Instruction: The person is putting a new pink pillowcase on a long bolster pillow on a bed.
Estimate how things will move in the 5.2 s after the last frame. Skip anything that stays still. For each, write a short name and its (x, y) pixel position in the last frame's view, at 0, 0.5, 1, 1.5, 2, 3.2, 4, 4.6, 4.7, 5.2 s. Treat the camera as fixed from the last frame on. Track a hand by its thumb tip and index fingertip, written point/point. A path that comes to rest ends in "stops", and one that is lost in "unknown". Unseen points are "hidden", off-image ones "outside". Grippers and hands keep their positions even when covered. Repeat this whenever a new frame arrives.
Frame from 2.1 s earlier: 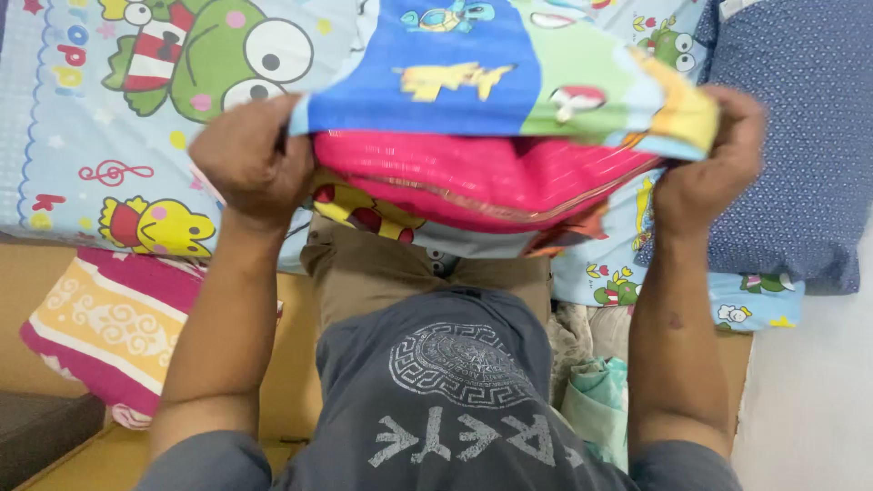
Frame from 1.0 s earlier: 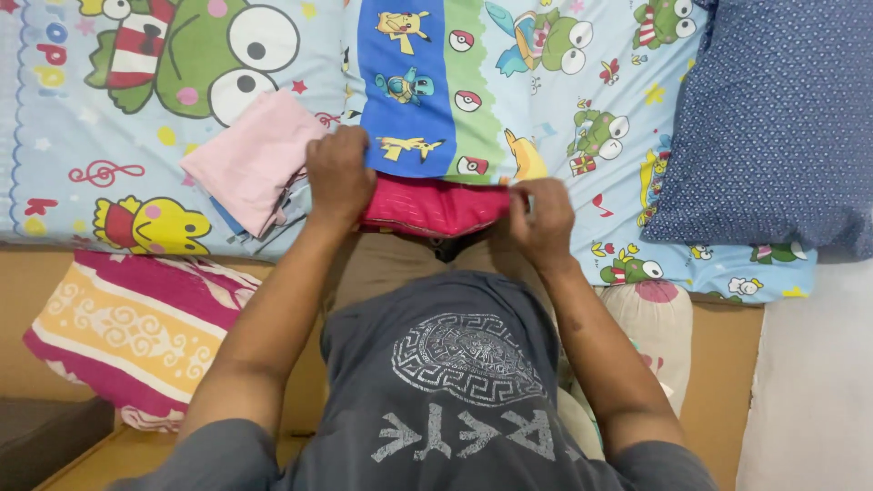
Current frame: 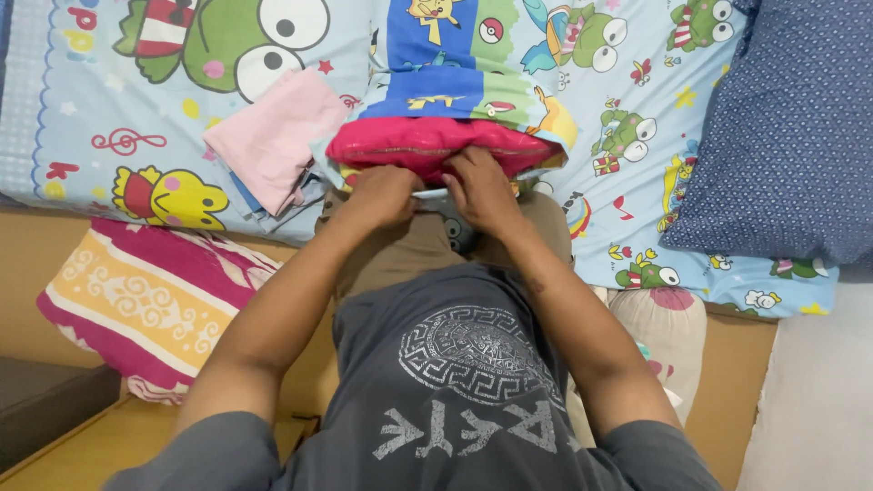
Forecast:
pillow in Pokemon pillowcase: (454, 98) (466, 102) (462, 136) (468, 139) (463, 135) (457, 164) (460, 156) (514, 98) (501, 114) (497, 115)
left hand: (414, 195)/(412, 192) (390, 201)/(352, 175) (340, 203)/(318, 198) (356, 162)/(336, 161) (538, 189)/(538, 168) (412, 213)/(408, 198) (447, 182)/(408, 123) (379, 147)/(363, 123) (366, 149)/(361, 122) (353, 121)/(317, 115)
right hand: (453, 180)/(447, 161) (531, 215)/(544, 200) (527, 215)/(548, 216) (539, 245)/(557, 222) (546, 218)/(557, 217) (559, 212)/(550, 229) (556, 152)/(549, 133) (554, 201)/(548, 193) (566, 214)/(566, 203) (583, 213)/(597, 215)

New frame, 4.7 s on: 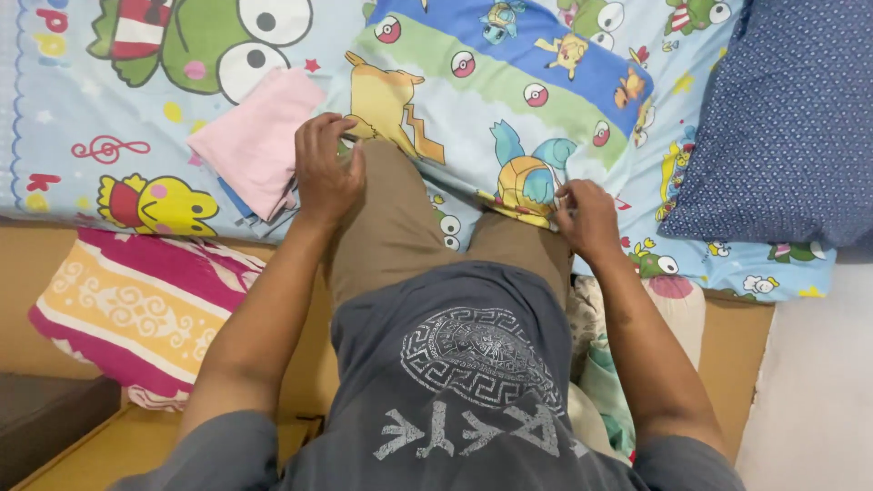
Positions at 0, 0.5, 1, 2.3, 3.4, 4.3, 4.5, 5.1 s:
pillow in Pokemon pillowcase: (491, 106) (489, 108) (483, 108) (586, 119) (438, 97) (440, 114) (433, 114) (390, 94)
left hand: (355, 147)/(349, 121) (344, 120)/(308, 116) (326, 127)/(315, 135) outside (507, 2)/outside (494, 157)/(489, 138) (424, 201)/(401, 138) (258, 134)/(254, 133)
right hand: (562, 205)/(562, 194) (580, 204)/(594, 205) (596, 205)/(591, 217) outside (653, 133)/(654, 128) (562, 172)/(576, 149) (537, 191)/(544, 177) (525, 183)/(533, 174)

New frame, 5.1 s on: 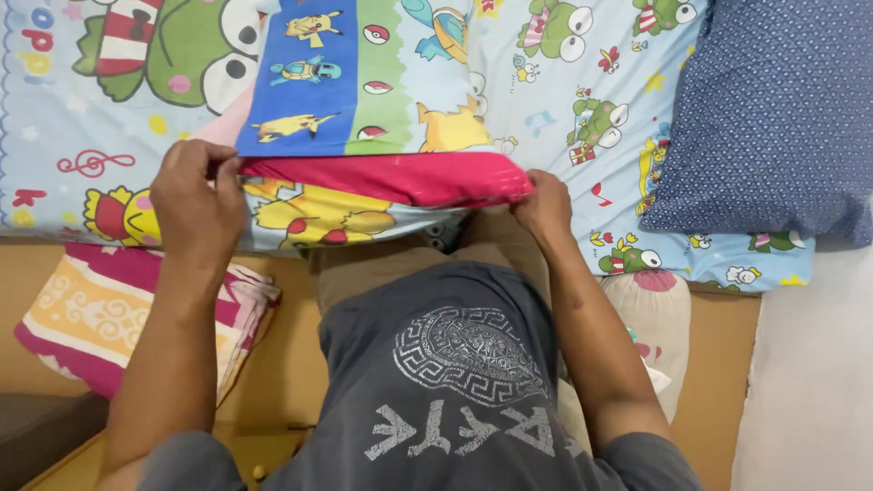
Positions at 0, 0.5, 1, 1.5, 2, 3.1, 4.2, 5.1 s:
pillow in Pokemon pillowcase: (375, 116) (374, 133) (369, 137) (397, 131) (390, 145) (385, 144) stops
left hand: (242, 160)/(238, 160) (456, 223)/(470, 204) (410, 260)/(385, 243) (358, 229)/(331, 226) (320, 240)/(305, 227) (405, 229)/(401, 224) (408, 206)/(412, 195) (409, 192)/(388, 187)
right hand: (512, 197)/(520, 189) (508, 207)/(516, 219) (492, 179)/(501, 197) (496, 231)/(506, 210) (532, 206)/(549, 204) (431, 214)/(433, 207) (421, 175)/(425, 173) (427, 189)/(424, 188)

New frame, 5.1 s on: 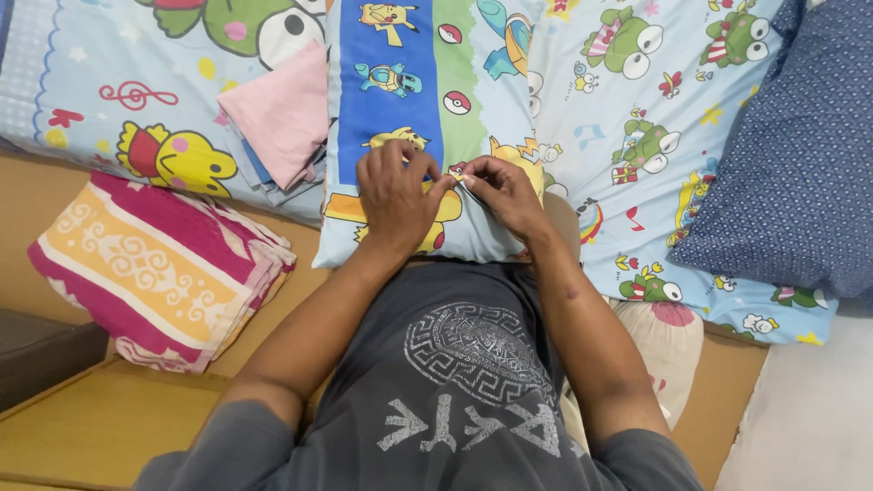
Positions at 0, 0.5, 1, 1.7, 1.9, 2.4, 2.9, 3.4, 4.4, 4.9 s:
pillow in Pokemon pillowcase: (430, 125) (427, 125) (427, 125) (432, 137) (434, 138) (437, 137) (434, 130) (433, 116) (436, 105) (438, 108)
left hand: (454, 180)/(434, 171) (453, 180)/(446, 175) (456, 184)/(448, 179) (379, 203)/(345, 200) (360, 184)/(326, 197) (357, 158)/(320, 136) (454, 214)/(445, 205) (463, 182)/(456, 171) (466, 178)/(455, 173) (470, 177)/(464, 170)
right hand: (467, 179)/(464, 178) (463, 185)/(459, 175) (466, 179)/(465, 178) (524, 250)/(537, 233) (550, 221)/(553, 223) (528, 187)/(546, 184) (467, 192)/(470, 183) (470, 178)/(469, 174) (475, 174)/(468, 169) (479, 174)/(476, 168)

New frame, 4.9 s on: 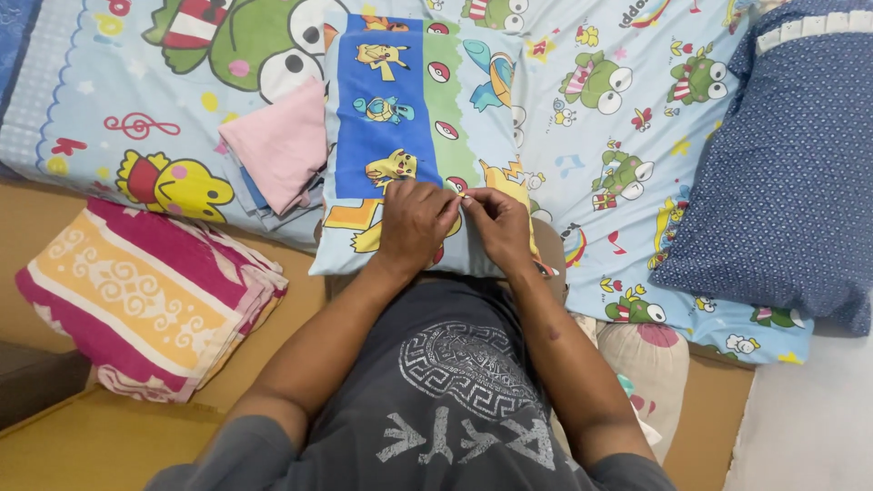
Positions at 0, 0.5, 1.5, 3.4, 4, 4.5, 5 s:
pillow in Pokemon pillowcase: (426, 143) (423, 146) (422, 148) (598, 98) (643, 109) (520, 74) (494, 72)
left hand: (457, 205)/(451, 199) (450, 205)/(447, 197) (438, 202)/(429, 200) outside outside (427, 41)/(394, 0) (452, 186)/(417, 172)
right hand: (466, 202)/(462, 197) (457, 198)/(453, 195) (451, 266)/(457, 257) (868, 91)/(870, 80) unknown

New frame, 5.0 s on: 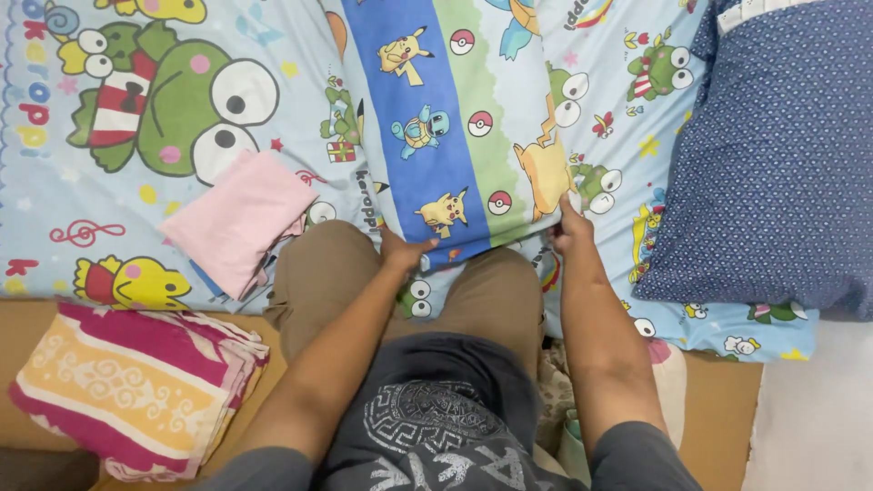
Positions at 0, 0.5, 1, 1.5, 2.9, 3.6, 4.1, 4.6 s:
pillow in Pokemon pillowcase: (457, 116) (480, 108) (494, 115) (480, 105) (822, 194) (787, 159) (752, 147) (751, 139)
left hand: (435, 237)/(400, 228) (426, 164)/(411, 174) (407, 172)/(388, 161) (398, 90)/(371, 52) unknown
right hand: (568, 188)/(563, 197) (597, 187)/(582, 214) (602, 183)/(638, 186) (532, 142)/(572, 124) (809, 276)/(795, 267) (811, 134)/(872, 134) (742, 229)/(793, 250) (753, 220)/(807, 246)

